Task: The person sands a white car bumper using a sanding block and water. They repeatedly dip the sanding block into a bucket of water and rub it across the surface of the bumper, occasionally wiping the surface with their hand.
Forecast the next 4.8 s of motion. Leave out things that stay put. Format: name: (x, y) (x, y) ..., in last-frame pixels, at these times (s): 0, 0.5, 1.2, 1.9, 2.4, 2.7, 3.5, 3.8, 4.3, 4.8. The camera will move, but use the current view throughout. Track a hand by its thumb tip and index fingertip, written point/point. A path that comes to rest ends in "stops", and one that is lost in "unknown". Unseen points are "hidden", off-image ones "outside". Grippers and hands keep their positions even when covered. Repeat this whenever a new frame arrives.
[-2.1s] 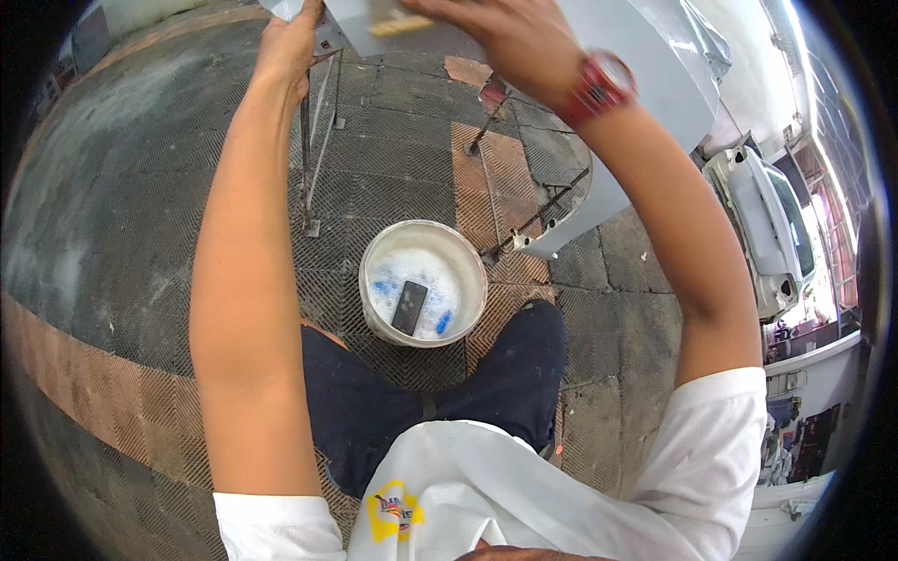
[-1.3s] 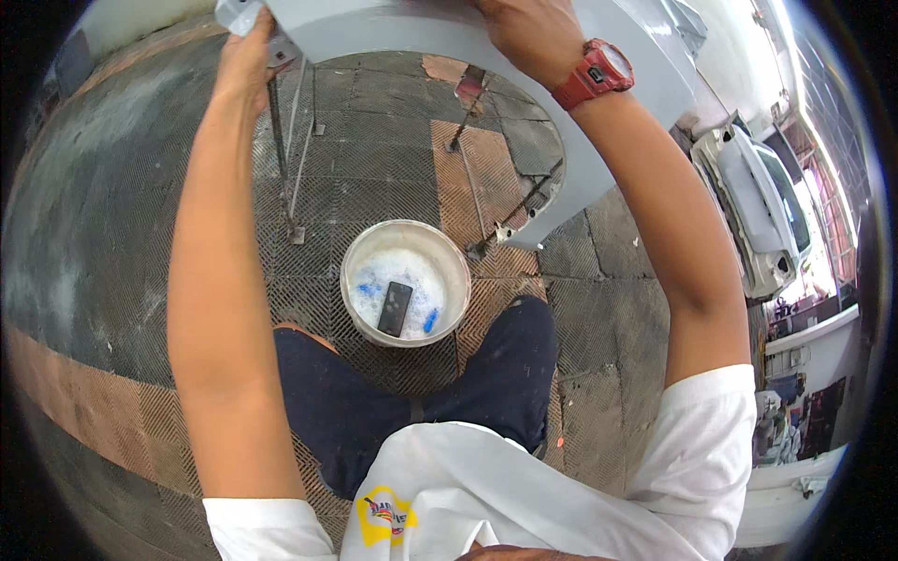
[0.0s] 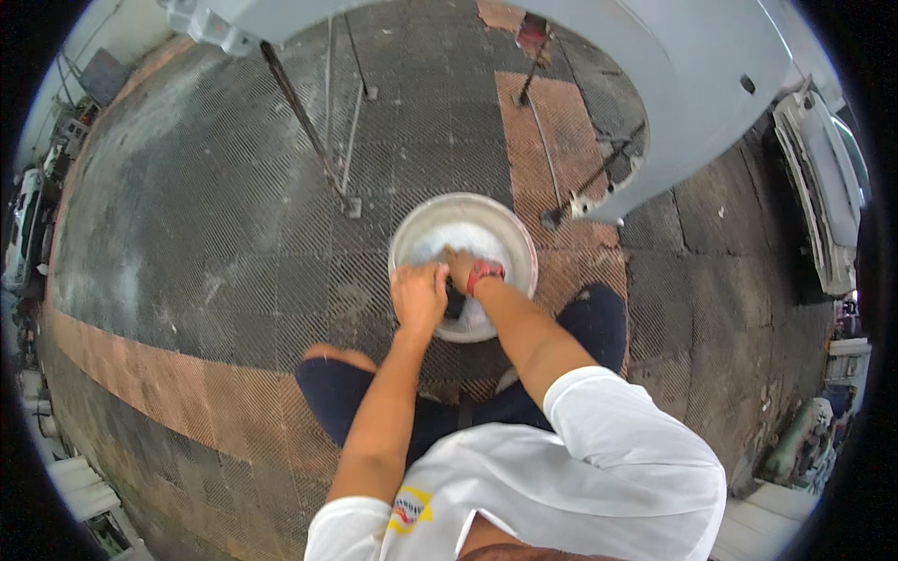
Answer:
yellow sanding block with black sandpaper: (449, 257) (468, 248) (513, 229) (465, 287) (462, 285) (464, 269) (457, 284) (453, 287) (488, 258) (477, 266)
left hand: (443, 269)/(436, 271) (440, 262)/(432, 253) (524, 123)/(503, 159) (678, 90)/(705, 35) (403, 10)/outside (356, 109)/(274, 95) (410, 265)/(449, 258) (411, 259)/(449, 256) (482, 282)/(484, 243) (495, 307)/(498, 271)
right hand: (450, 269)/(450, 257) (453, 287)/(447, 281) (527, 246)/(529, 229) (483, 297)/(480, 281) (481, 295)/(478, 282) (476, 284)/(480, 269) (469, 307)/(469, 280) (468, 316)/(467, 288) (494, 272)/(491, 251) (516, 265)/(498, 252)

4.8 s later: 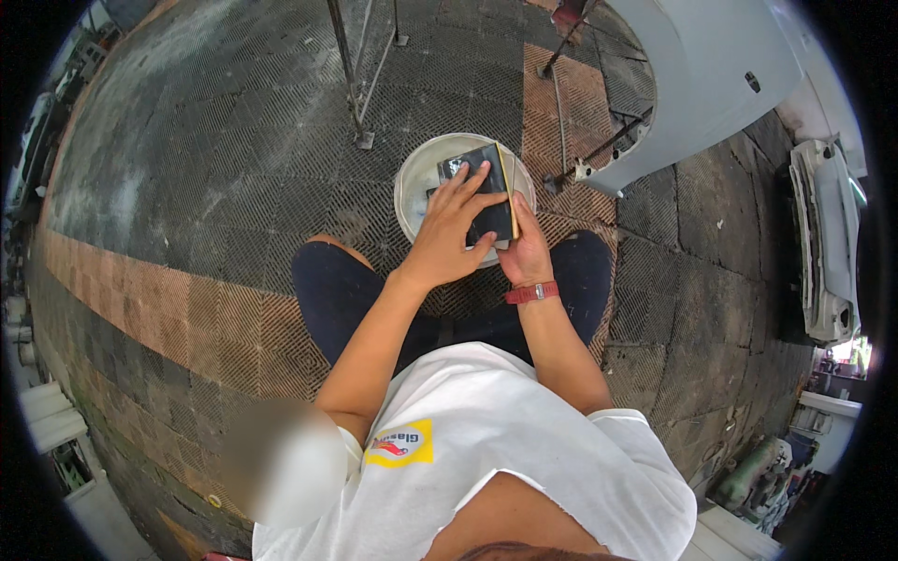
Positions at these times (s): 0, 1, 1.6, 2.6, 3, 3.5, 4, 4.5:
yellow sanding block with black sandpaper: (480, 192) (468, 204) (460, 177) (458, 187) (461, 176) (466, 186) stops
left hand: (492, 230)/(499, 197) (454, 199)/(454, 181) (457, 193)/(436, 171) (442, 187)/(454, 160) (464, 182)/(436, 153) (448, 204)/(437, 191) (444, 216)/(444, 208) (444, 199)/(440, 187)
right hand: (516, 199)/(500, 186) (469, 211)/(481, 187) (458, 211)/(464, 184) (464, 203)/(471, 174) (464, 205)/(468, 181) (463, 199)/(469, 195) (439, 235)/(439, 226) (489, 193)/(481, 185)

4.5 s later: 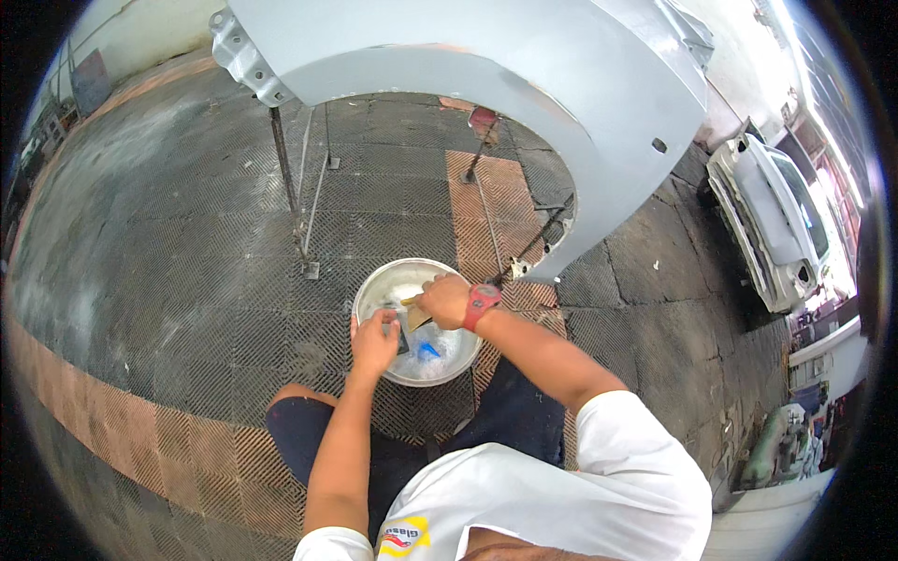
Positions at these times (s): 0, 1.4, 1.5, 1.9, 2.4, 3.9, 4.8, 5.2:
yellow sanding block with black sandpaper: (418, 310) (413, 28) (472, 59) (411, 45) (445, 47) hidden hidden hidden
left hand: (395, 325)/(389, 314) (260, 43)/(275, 50) (264, 43)/(279, 51) (261, 43)/(275, 52) (268, 46)/(283, 52) (254, 48)/(282, 44) (249, 47)/(280, 42) (257, 41)/(284, 41)
right hand: (435, 312)/(426, 305) (475, 56)/(427, 25) (510, 79)/(467, 50) (472, 61)/(411, 37) (487, 65)/(427, 40) (461, 48)/(422, 18) (425, 33)/outside (416, 37)/(375, 7)

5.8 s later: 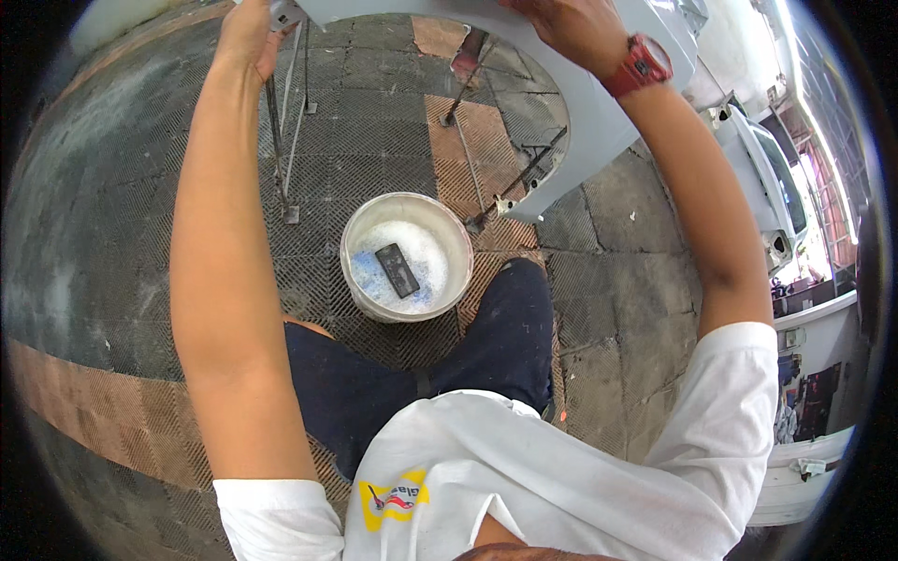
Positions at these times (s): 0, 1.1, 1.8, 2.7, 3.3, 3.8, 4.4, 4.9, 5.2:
yellow sanding block with black sandpaper: hidden (498, 2) outside outside outside outside hidden hidden hidden
right hand: outside (536, 11)/outside outside outside outside outside outside outside outside

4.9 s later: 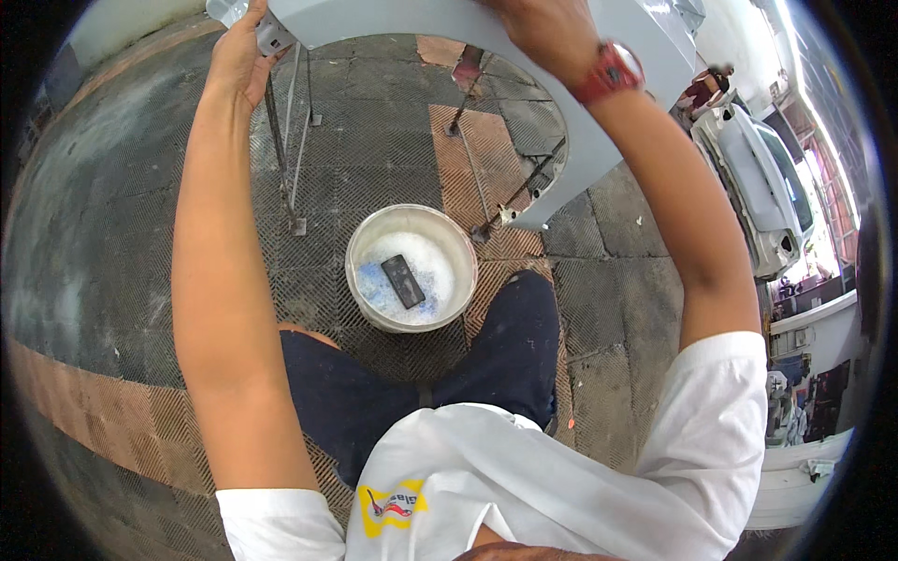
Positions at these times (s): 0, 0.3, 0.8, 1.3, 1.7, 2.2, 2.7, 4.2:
yellow sanding block with black sandpaper: hidden hidden outside (455, 8) outside hidden hidden (403, 256)
left hand: outside outside outside/(260, 6) outside outside/(275, 0) outside outside (376, 239)/(399, 238)
right hand: outside outside (501, 15)/outside (501, 25)/outside (533, 13)/outside outside outside (435, 251)/(417, 237)

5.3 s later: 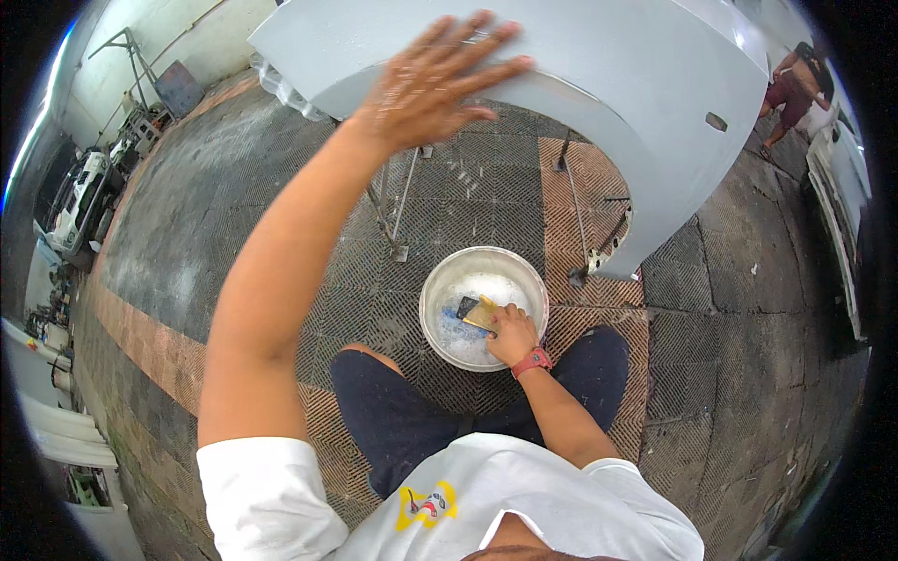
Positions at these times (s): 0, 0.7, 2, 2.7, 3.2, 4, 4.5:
yellow sanding block with black sandpaper: (481, 314) (506, 271) (361, 43) (332, 57) (295, 74) (352, 41) (433, 86)
left hand: (493, 118)/(531, 63) (464, 302)/(455, 275) (313, 88)/(341, 89) (329, 94)/(344, 82) (330, 94)/(346, 84) (316, 98)/(326, 90) (306, 105)/(318, 100)
right hand: (492, 337)/(495, 320) (500, 293)/(509, 272) (435, 28)/(380, 19) (390, 47)/(339, 43) (345, 68)/(304, 63) (395, 51)/(360, 39) (475, 123)/(435, 93)

